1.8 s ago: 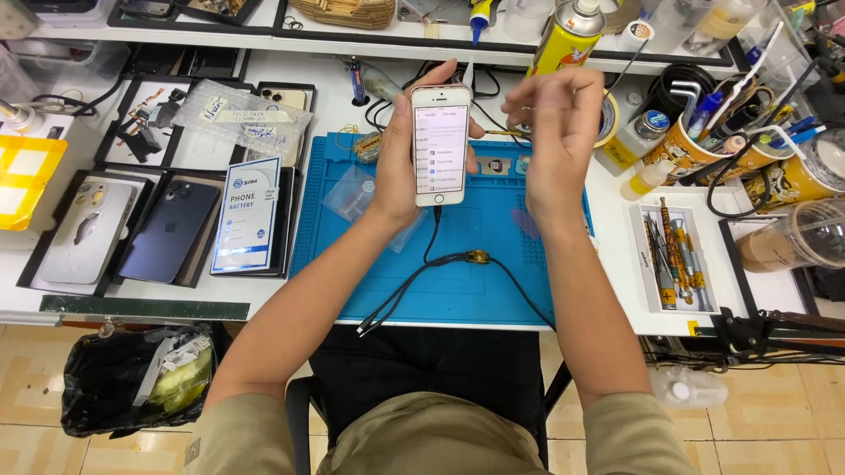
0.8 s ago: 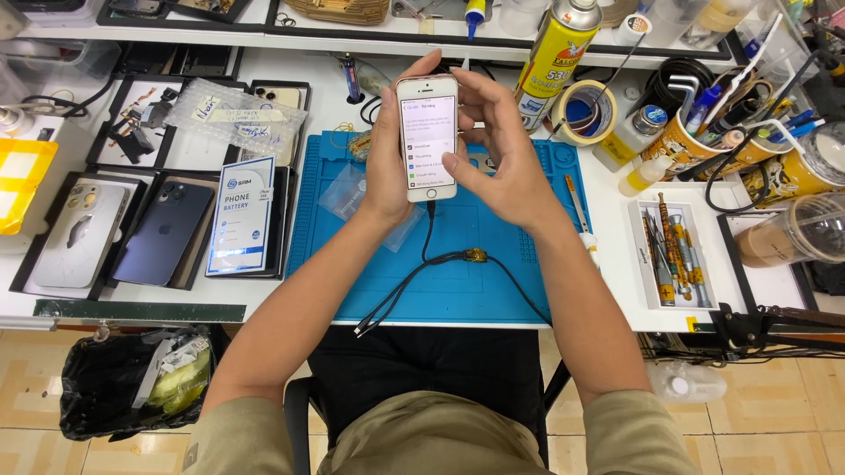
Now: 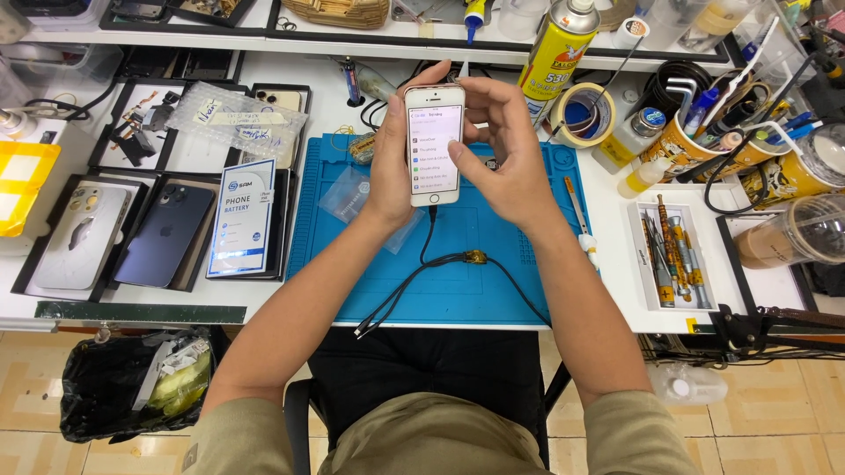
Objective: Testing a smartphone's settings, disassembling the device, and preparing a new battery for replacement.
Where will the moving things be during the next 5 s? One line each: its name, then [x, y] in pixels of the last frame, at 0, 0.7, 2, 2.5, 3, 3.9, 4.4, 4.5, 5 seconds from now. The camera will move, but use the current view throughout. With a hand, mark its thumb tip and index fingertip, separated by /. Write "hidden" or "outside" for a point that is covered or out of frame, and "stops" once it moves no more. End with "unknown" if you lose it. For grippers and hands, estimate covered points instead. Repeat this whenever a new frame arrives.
right hand: [450, 141]/[465, 88] [442, 152]/[461, 84] [451, 142]/[465, 85] [477, 120]/[475, 92] [479, 120]/[472, 91] [478, 116]/[475, 83] [461, 136]/[461, 74] [443, 160]/[455, 72] [450, 151]/[457, 73]

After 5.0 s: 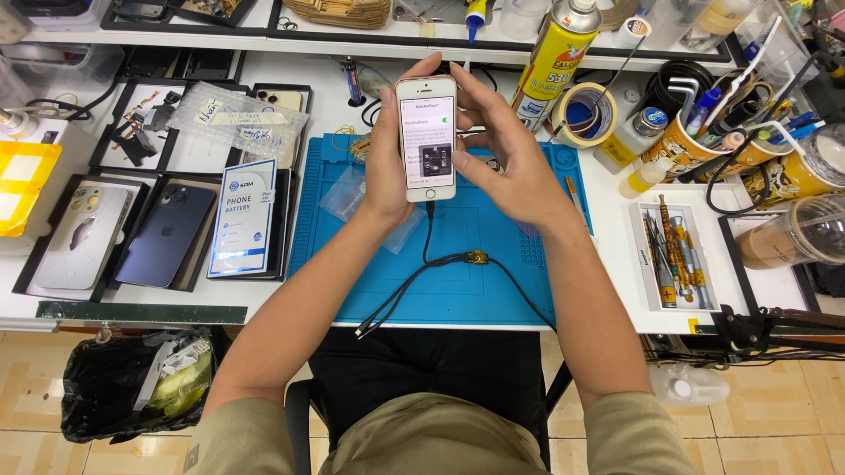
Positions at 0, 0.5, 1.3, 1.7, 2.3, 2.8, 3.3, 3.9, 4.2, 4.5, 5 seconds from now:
white smartphone: [428, 139] [430, 140] [430, 141] [439, 148] [447, 152] [461, 163] [459, 162] [459, 163] [460, 163] [457, 161] [435, 141]
left hand: [386, 95]/[435, 60] [391, 95]/[442, 64] [390, 97]/[439, 65] [402, 101]/[448, 73] [415, 105]/[460, 79] [431, 112]/[474, 86] [428, 109]/[474, 86] [428, 112]/[473, 88] [427, 111]/[473, 88] [426, 110]/[471, 89] [395, 96]/[444, 62]
right hand: [453, 151]/[459, 73] [432, 165]/[458, 75] [452, 144]/[456, 78] [458, 134]/[468, 86] [470, 126]/[477, 94] [451, 130]/[489, 111] [465, 127]/[488, 108] [476, 122]/[487, 109] [458, 131]/[488, 111] [469, 124]/[485, 106] [460, 133]/[474, 73]

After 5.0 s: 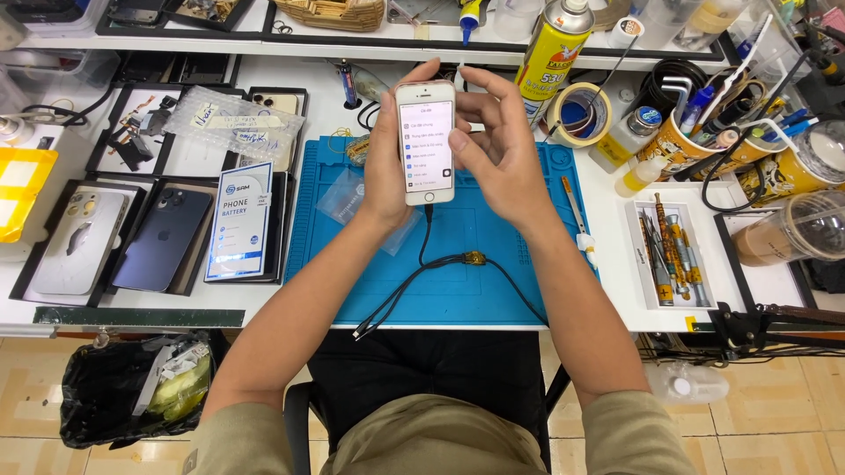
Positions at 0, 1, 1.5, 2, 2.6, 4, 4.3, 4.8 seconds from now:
white smartphone: [428, 142] [424, 140] [388, 171] [430, 228] [435, 235] [367, 191] stops
black multi-head charging cable with yellow tape: [462, 257] [462, 257] [462, 257] [433, 260] [451, 275] [428, 319] stops
left hand: [387, 98]/[436, 64] [384, 98]/[429, 63] [411, 144]/[411, 148] [413, 216]/[431, 179] [418, 228]/[433, 187] [310, 169]/[351, 124] [298, 167]/[345, 122] [302, 171]/[346, 121]
right hand: [452, 134]/[465, 75] [451, 140]/[458, 85] [537, 249]/[486, 235] [461, 304]/[463, 265] [470, 312]/[472, 286] [414, 261]/[408, 244] [407, 269]/[392, 253] [409, 260]/[397, 244]

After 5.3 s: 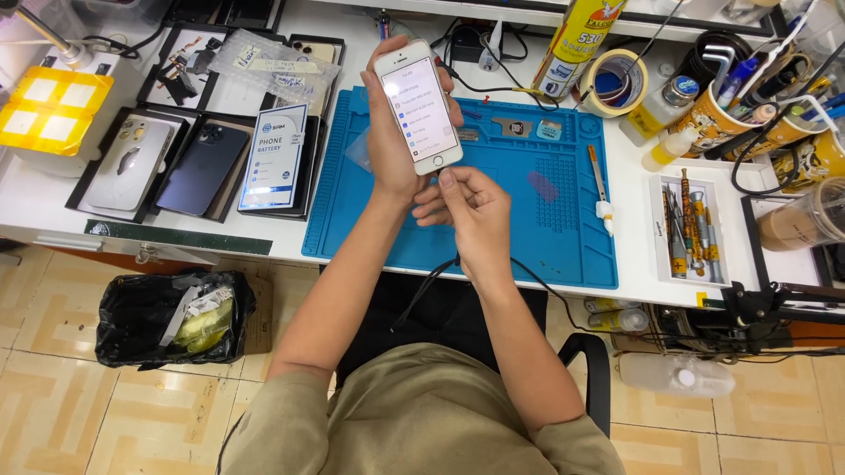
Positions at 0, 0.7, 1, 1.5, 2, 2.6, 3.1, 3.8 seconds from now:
white smartphone: [419, 107] [456, 92] [453, 96] stops
black multi-head charging cable with yellow tape: [453, 261] [469, 246] stops
left hand: [367, 77]/[413, 47] [422, 47]/[464, 21] [418, 52]/[460, 26] stops
right hand: [440, 176]/[430, 179] [457, 104]/[479, 11] [462, 96]/[475, 21] [463, 91]/[475, 20] [458, 96]/[472, 21] [461, 94]/[472, 25] [463, 89]/[472, 26] [456, 104]/[472, 21]

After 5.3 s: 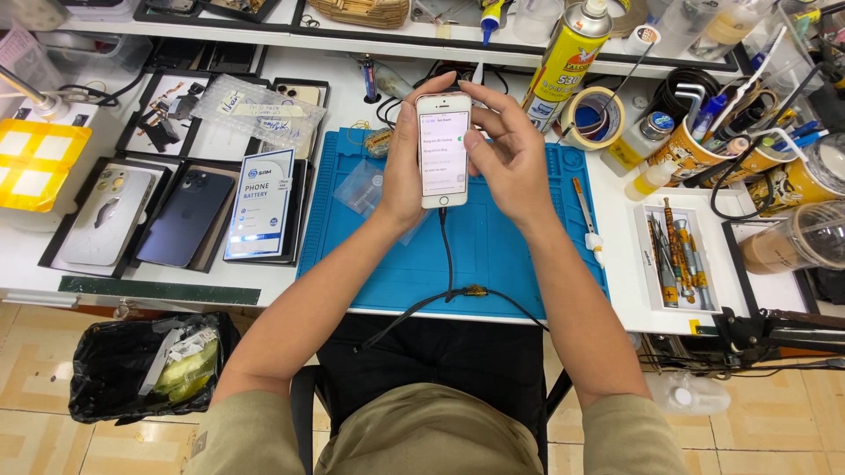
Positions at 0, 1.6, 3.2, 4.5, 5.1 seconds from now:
white smartphone: [444, 150] [431, 143] [433, 87] [443, 136] [449, 138]
left hand: [408, 107]/[450, 80] [397, 101]/[441, 72] [382, 26]/[465, 2] [408, 93]/[460, 54] [416, 94]/[468, 61]
right hand: [467, 132]/[466, 87] [448, 161]/[460, 76] [523, 102]/[510, 87] [460, 147]/[479, 67] [459, 145]/[478, 76]

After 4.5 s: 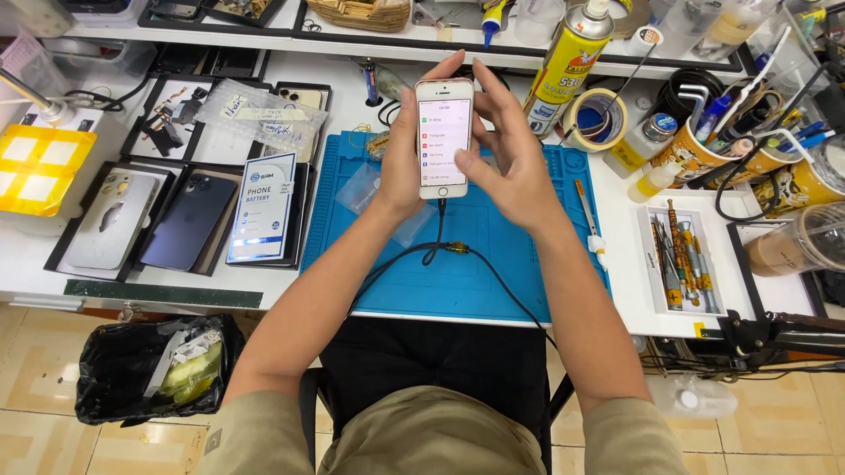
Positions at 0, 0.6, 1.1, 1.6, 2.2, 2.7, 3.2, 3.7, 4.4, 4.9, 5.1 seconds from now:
white smartphone: [444, 139] [450, 141] [448, 137] [417, 123] [415, 123] [422, 127] [422, 127] [425, 128] [427, 127] [444, 140] [437, 134]
left hand: [408, 96]/[460, 58] [416, 98]/[468, 64] [413, 97]/[461, 62] [373, 84]/[423, 40] [369, 83]/[422, 40] [378, 84]/[431, 45] [379, 87]/[431, 48] [382, 86]/[431, 46] [386, 86]/[436, 45] [412, 94]/[463, 62] [402, 94]/[454, 55]
right hand: [460, 149]/[480, 70] [460, 148]/[478, 79] [468, 139]/[481, 77] [426, 176]/[450, 94] [427, 175]/[448, 96] [445, 152]/[455, 97] [444, 155]/[454, 96] [454, 139]/[454, 102] [482, 123]/[487, 76] [464, 135]/[476, 80] [459, 147]/[479, 75]

